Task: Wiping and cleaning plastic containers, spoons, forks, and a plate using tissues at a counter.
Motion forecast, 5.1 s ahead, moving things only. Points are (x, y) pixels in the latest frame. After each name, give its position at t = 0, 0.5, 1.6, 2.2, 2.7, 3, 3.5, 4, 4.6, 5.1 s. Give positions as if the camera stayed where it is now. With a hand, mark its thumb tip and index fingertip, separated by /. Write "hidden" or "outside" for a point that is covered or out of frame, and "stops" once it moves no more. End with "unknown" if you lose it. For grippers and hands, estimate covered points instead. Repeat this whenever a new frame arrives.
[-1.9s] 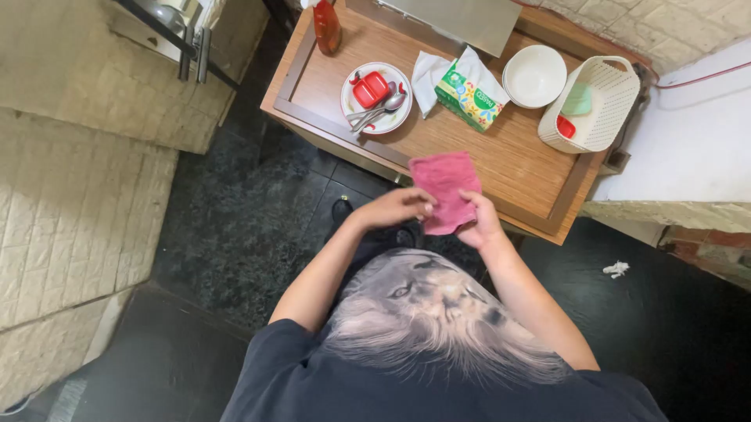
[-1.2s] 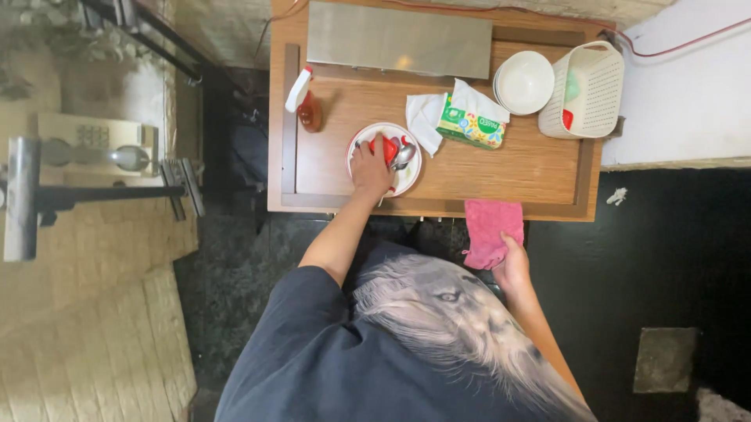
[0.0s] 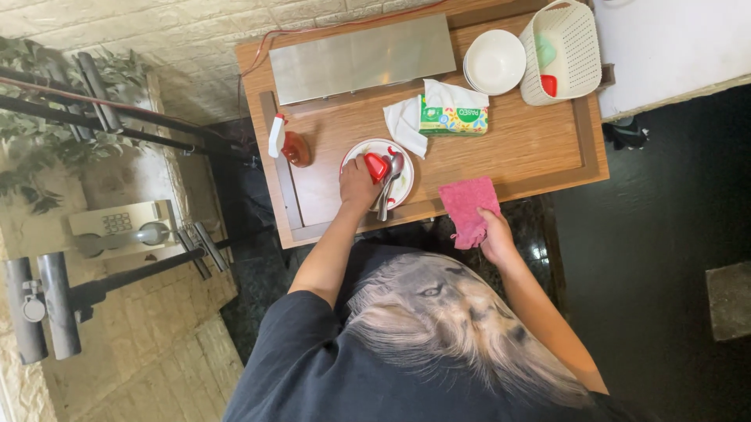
pink cloth: (469, 209) (476, 199) (459, 176) (440, 158) (437, 159) (436, 169) (457, 165) (446, 137) (435, 113) (455, 147)
red two-compartment plastic dish: (375, 166) (373, 161) (412, 159) (421, 163) (423, 172) (422, 182) (423, 163) (427, 133) (418, 140) (426, 152)
left hand: (381, 181)/(361, 155) (382, 179)/(358, 157) (393, 157)/(401, 148) (411, 171)/(411, 152) (409, 160)/(420, 156) (411, 164)/(422, 164) (401, 149)/(413, 143) (408, 115)/(419, 110) (406, 111)/(420, 101) (410, 132)/(414, 128)
right hand: (481, 208)/(474, 203) (486, 198)/(474, 192) (468, 179)/(464, 167) (441, 186)/(441, 159) (431, 189)/(429, 165) (432, 193)/(429, 173) (463, 163)/(457, 151) (451, 133)/(448, 111) (429, 152)/(424, 124) (481, 134)/(477, 126)

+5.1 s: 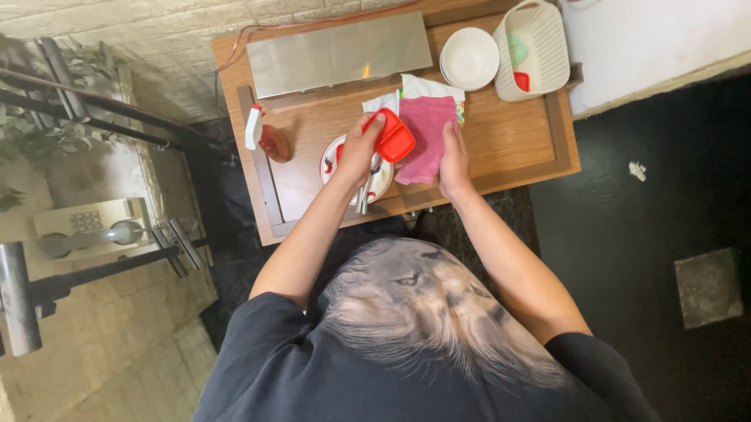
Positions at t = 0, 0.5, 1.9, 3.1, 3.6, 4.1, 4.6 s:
pink cloth: (426, 136) (413, 183) (492, 130) (519, 116) stops
red two-compartment plastic dish: (392, 136) (394, 168) (446, 140) (360, 195) (341, 133) (345, 112) (341, 134)
white tissue: (379, 104) (379, 104) (379, 104) (409, 86) (399, 74) (114, 122) (145, 94)
left hand: (381, 119)/(386, 116) (393, 153)/(394, 149) (440, 126)/(441, 120) (340, 193)/(345, 182) (310, 129)/(328, 106) (338, 113)/(351, 93) (326, 114)/(348, 92)
right hand: (452, 123)/(450, 117) (407, 171)/(405, 158) (489, 127)/(483, 125) (417, 99)/(408, 96) (434, 93)/(421, 68) (356, 166)/(345, 127) (330, 151)/(336, 108)

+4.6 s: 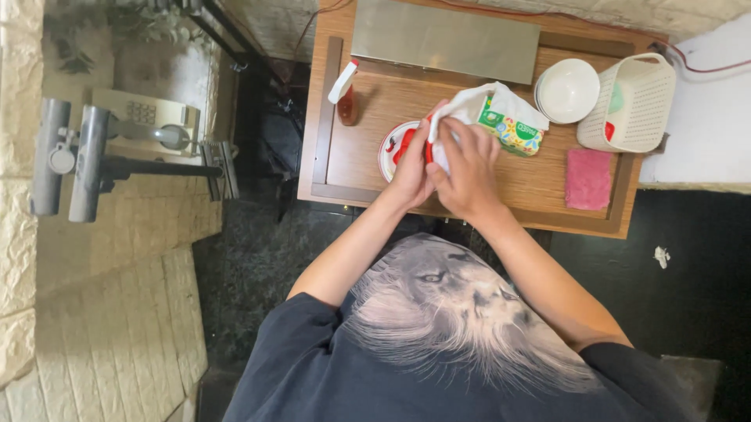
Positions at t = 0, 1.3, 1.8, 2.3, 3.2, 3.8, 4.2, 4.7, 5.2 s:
red two-compartment plastic dish: (429, 148) (428, 142) (430, 122) (449, 146) (563, 155) (602, 142) (626, 140) (588, 147) (583, 153)
white tissue: (455, 115) (454, 185) (452, 138) (487, 139) (618, 169) (729, 170) (706, 172) (679, 173) (691, 174)
left hand: (423, 124)/(450, 110) (417, 125)/(439, 116) (422, 123)/(443, 106) (438, 127)/(462, 115) (549, 141)/(551, 122) (583, 153)/(571, 123) (592, 153)/(575, 120) (552, 132)/(558, 119) (536, 131)/(562, 123)
right hand: (426, 165)/(441, 124) (463, 160)/(467, 153) (435, 163)/(432, 140) (467, 159)/(463, 137) (572, 156)/(565, 140) (615, 179)/(623, 151) (593, 189)/(597, 161) (575, 187)/(582, 171) (613, 173)/(608, 160)

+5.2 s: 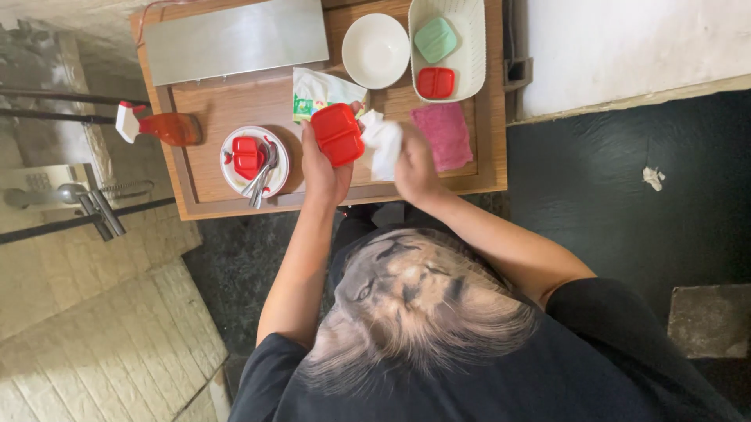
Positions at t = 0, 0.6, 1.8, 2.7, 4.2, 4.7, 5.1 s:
red two-compartment plastic dish: (338, 134) (345, 150) (350, 149) (263, 173) stops
red two-compartment plastic dish: (245, 155) (245, 155) (245, 155) (245, 155) (183, 178) (204, 173) (233, 163)
white tissue: (383, 143) (383, 160) (387, 170) (407, 155) (327, 152) (333, 156) (333, 156)
left hand: (298, 122)/(334, 101) (358, 138)/(359, 135) (359, 152)/(356, 149) (281, 157)/(267, 150) (171, 155)/(175, 151) (168, 152)/(200, 158) (194, 144)/(228, 137)
right hand: (390, 141)/(382, 128) (374, 145)/(369, 137) (381, 152)/(385, 156) (405, 137)/(399, 133) (328, 137)/(328, 124) (334, 144)/(335, 129) (336, 150)/(336, 137)

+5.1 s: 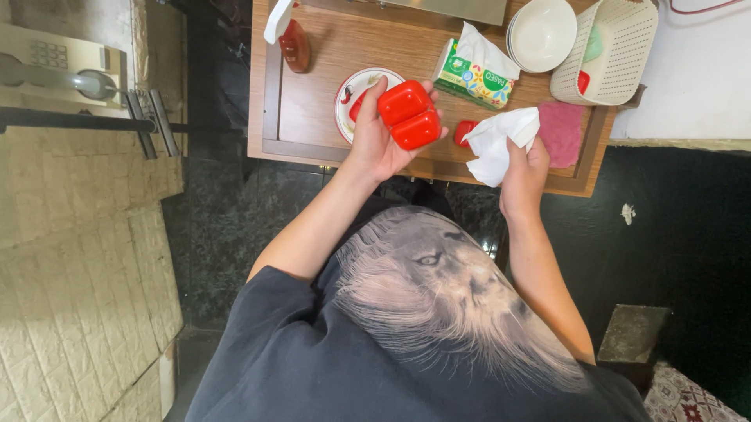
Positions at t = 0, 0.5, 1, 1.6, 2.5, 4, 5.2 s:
red two-compartment plastic dish: (410, 115) (426, 152) (429, 159) (436, 155) (443, 146) (448, 145) (463, 144)
white tissue: (499, 143) (491, 155) (490, 160) (491, 155) (485, 151) (472, 171) (498, 135)
left hand: (380, 77)/(428, 84) (393, 109)/(437, 115) (398, 116)/(444, 122) (404, 109)/(438, 117) (410, 110)/(430, 123) (445, 125)/(449, 137) (446, 116)/(461, 131)
right hand: (513, 138)/(509, 124) (501, 162)/(493, 127) (493, 168)/(502, 132) (512, 149)/(479, 122) (495, 129)/(481, 110) (466, 152)/(457, 124) (493, 118)/(482, 105)

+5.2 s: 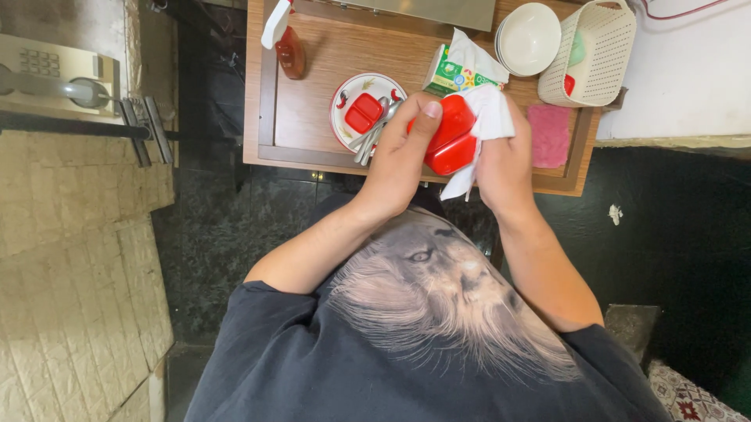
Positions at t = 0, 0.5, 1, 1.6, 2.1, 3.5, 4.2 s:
red two-compartment plastic dish: (449, 135) (439, 141) (442, 147) (446, 139) (451, 119) (433, 85) (451, 115)
white tissue: (485, 127) (484, 133) (487, 133) (489, 125) (511, 111) (478, 132) (504, 125)
left hand: (431, 107)/(447, 123) (407, 100)/(435, 112) (426, 96)/(453, 121) (429, 91)/(456, 108) (413, 90)/(435, 105) (386, 78)/(426, 55) (435, 108)/(438, 73)
right hand: (478, 110)/(468, 98) (472, 142)/(483, 130) (459, 135)/(477, 129) (457, 124)/(486, 108) (500, 109)/(517, 76) (492, 107)/(485, 75) (517, 105)/(489, 81)

